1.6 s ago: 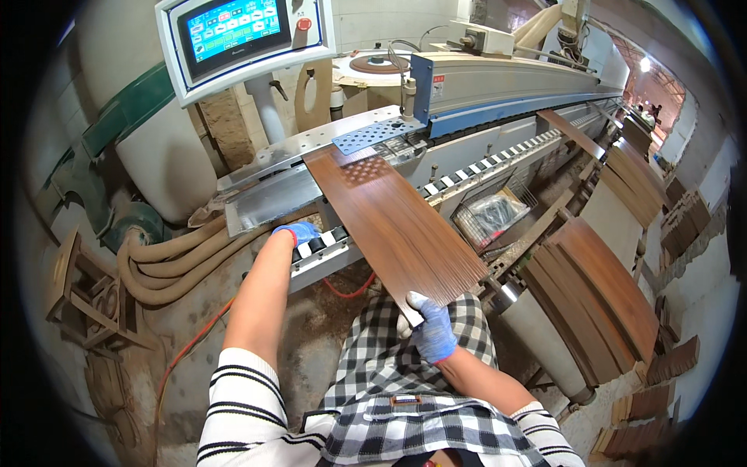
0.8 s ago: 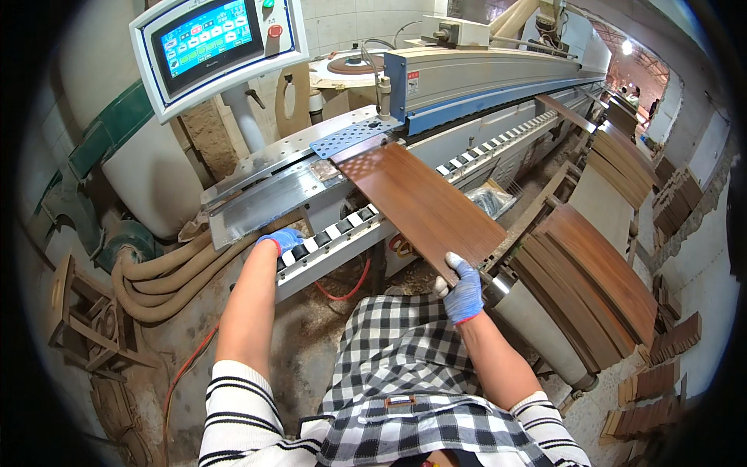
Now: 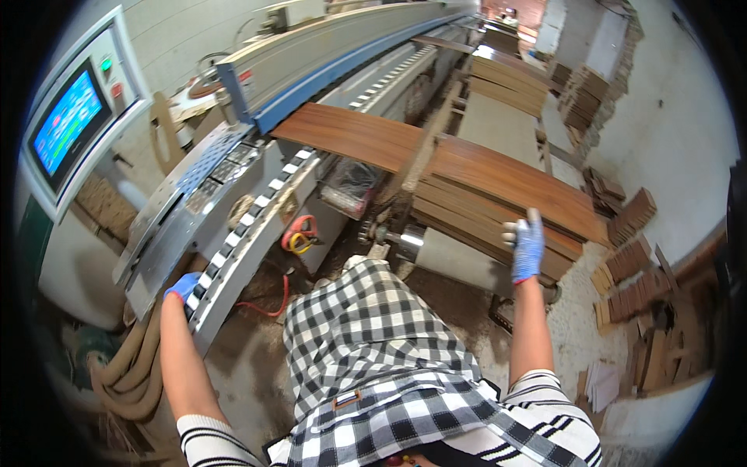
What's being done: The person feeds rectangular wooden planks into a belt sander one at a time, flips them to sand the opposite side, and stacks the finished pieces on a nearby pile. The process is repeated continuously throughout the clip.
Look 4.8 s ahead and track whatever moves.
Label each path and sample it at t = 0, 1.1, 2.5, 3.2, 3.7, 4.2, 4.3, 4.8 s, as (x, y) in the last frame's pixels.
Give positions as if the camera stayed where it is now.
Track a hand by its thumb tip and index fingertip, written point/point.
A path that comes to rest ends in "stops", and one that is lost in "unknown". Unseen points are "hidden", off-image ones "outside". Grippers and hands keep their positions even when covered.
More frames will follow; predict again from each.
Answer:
brown wooden plank: (519, 184) (494, 203) (193, 265) (221, 222) (306, 157) (385, 105) stops
right hand: (521, 221)/(532, 208) (533, 270)/(518, 263) (294, 308)/(286, 308) (336, 233)/(337, 237) (407, 177)/(396, 188) (588, 225)/(599, 221) (582, 227)/(589, 225) (559, 268)/(565, 257)

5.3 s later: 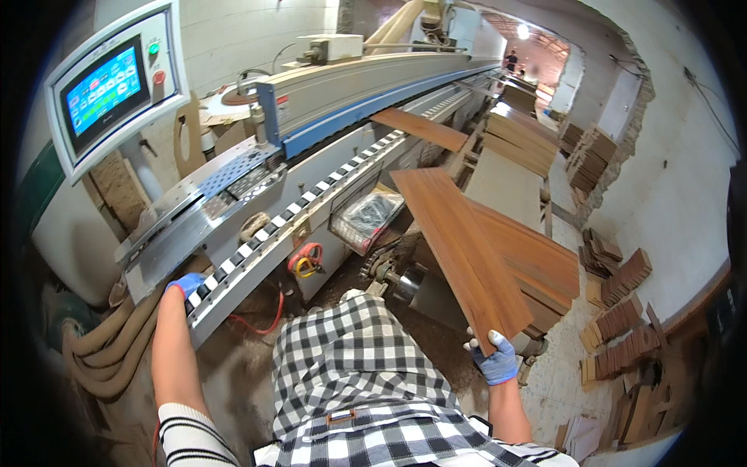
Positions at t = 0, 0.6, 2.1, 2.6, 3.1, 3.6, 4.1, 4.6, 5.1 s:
brown wooden plank: (462, 251) (258, 261) (315, 204) (399, 142) stops
brown wooden plank: hidden (508, 238) (508, 238) (508, 238) (512, 238) (505, 253) (446, 245) (259, 264) (225, 260)
right hand: (495, 331)/(485, 317) (347, 317)/(335, 308) (371, 233)/(371, 233) (491, 256)/(487, 251) (564, 294)/(571, 292) (539, 321)/(536, 317) (484, 332)/(472, 316) (343, 327)/(330, 321) (296, 324)/(292, 322)

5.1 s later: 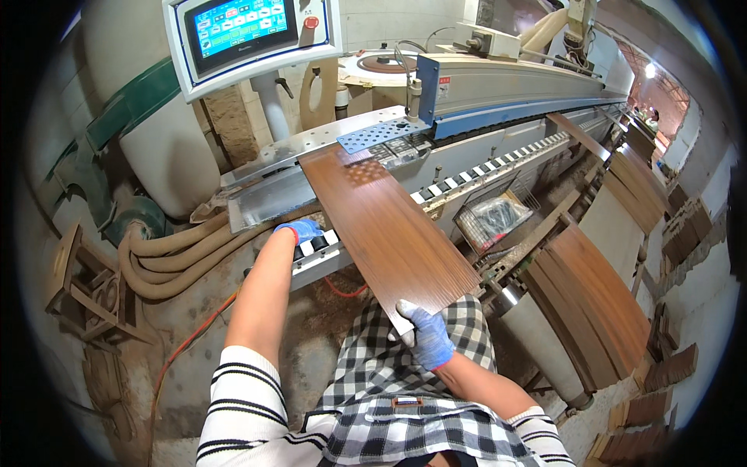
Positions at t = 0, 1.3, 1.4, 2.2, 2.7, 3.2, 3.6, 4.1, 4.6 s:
brown wooden plank: (389, 225) (574, 154) stops
brown wooden plank: (607, 285) (607, 285) (607, 285) (596, 295) (580, 288) (442, 238) (378, 229) (391, 226) (435, 211)
right hand: (404, 303)/(398, 300) (558, 263)/(548, 261) (589, 296)/(589, 289) (612, 374)/(610, 373) (572, 364)/(566, 350) (483, 322)/(470, 305) (397, 315)/(393, 322) (405, 304)/(401, 301) (459, 269)/(454, 265)

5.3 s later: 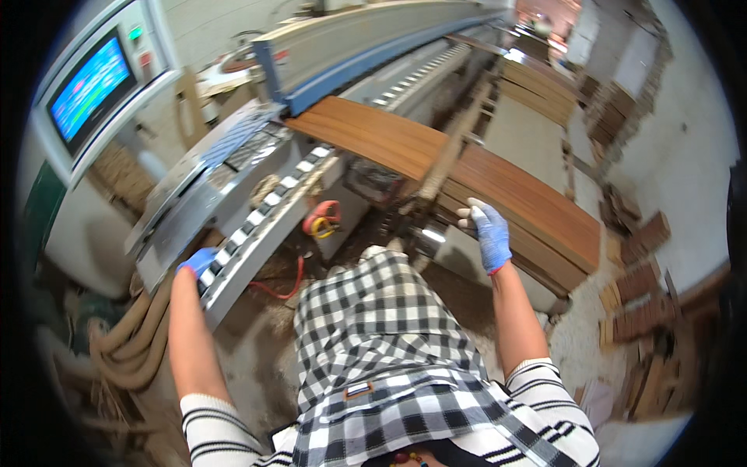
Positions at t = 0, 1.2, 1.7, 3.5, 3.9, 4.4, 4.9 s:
brown wooden plank: (535, 198) (513, 202) (333, 216) (322, 154) (399, 84) stops
brown wooden plank: hidden hidden (528, 201) (528, 201) (528, 201) (527, 203) (518, 213)
right hand: (479, 208)/(473, 202) (539, 269)/(532, 262) (446, 279)/(432, 260) (411, 180)/(405, 189) (570, 245)/(581, 237) (573, 277)/(574, 277) (535, 277)/(525, 267)

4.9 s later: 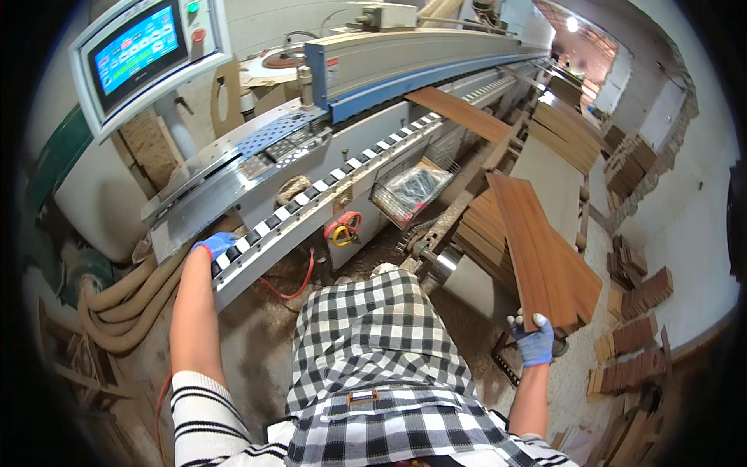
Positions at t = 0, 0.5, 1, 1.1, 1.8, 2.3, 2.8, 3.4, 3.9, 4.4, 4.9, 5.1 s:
brown wooden plank: (535, 251) (422, 229) (280, 231) (274, 228) (307, 206) (371, 166) (461, 113) stops
brown wooden plank: hidden (545, 245) (545, 245) (545, 245) (545, 245) (545, 245) (545, 245) (541, 250) (519, 252) (337, 230) (259, 229) (264, 228)
right hand: (539, 316)/(531, 305) (483, 332)/(467, 305) (343, 309)/(337, 312) (333, 302)/(328, 307) (370, 256)/(367, 249) (436, 203)/(432, 211) (579, 309)/(591, 307) (567, 324)/(563, 322) (528, 329)/(520, 317) (426, 304)/(411, 285) (322, 305)/(319, 303) (328, 301)/(323, 293)

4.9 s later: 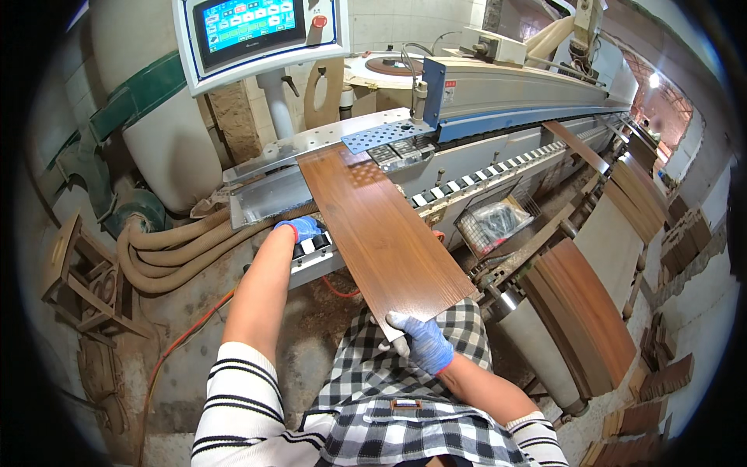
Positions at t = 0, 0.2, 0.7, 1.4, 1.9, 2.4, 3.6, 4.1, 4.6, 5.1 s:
brown wooden plank: (383, 231) (391, 231) (439, 214) (584, 147) stops
brown wooden plank: (595, 304) (595, 304) (595, 304) (595, 304) (595, 307) (595, 306) (397, 238) (388, 232) (434, 217) (486, 197)
right hand: (393, 313)/(389, 311) (399, 310)/(394, 302) (461, 270)/(457, 265) (561, 287)/(559, 280) (613, 383)/(616, 382) (591, 376)/(586, 374) (433, 317)/(425, 315) (396, 311)/(391, 307) (458, 272)/(455, 265) (522, 238)/(514, 250)

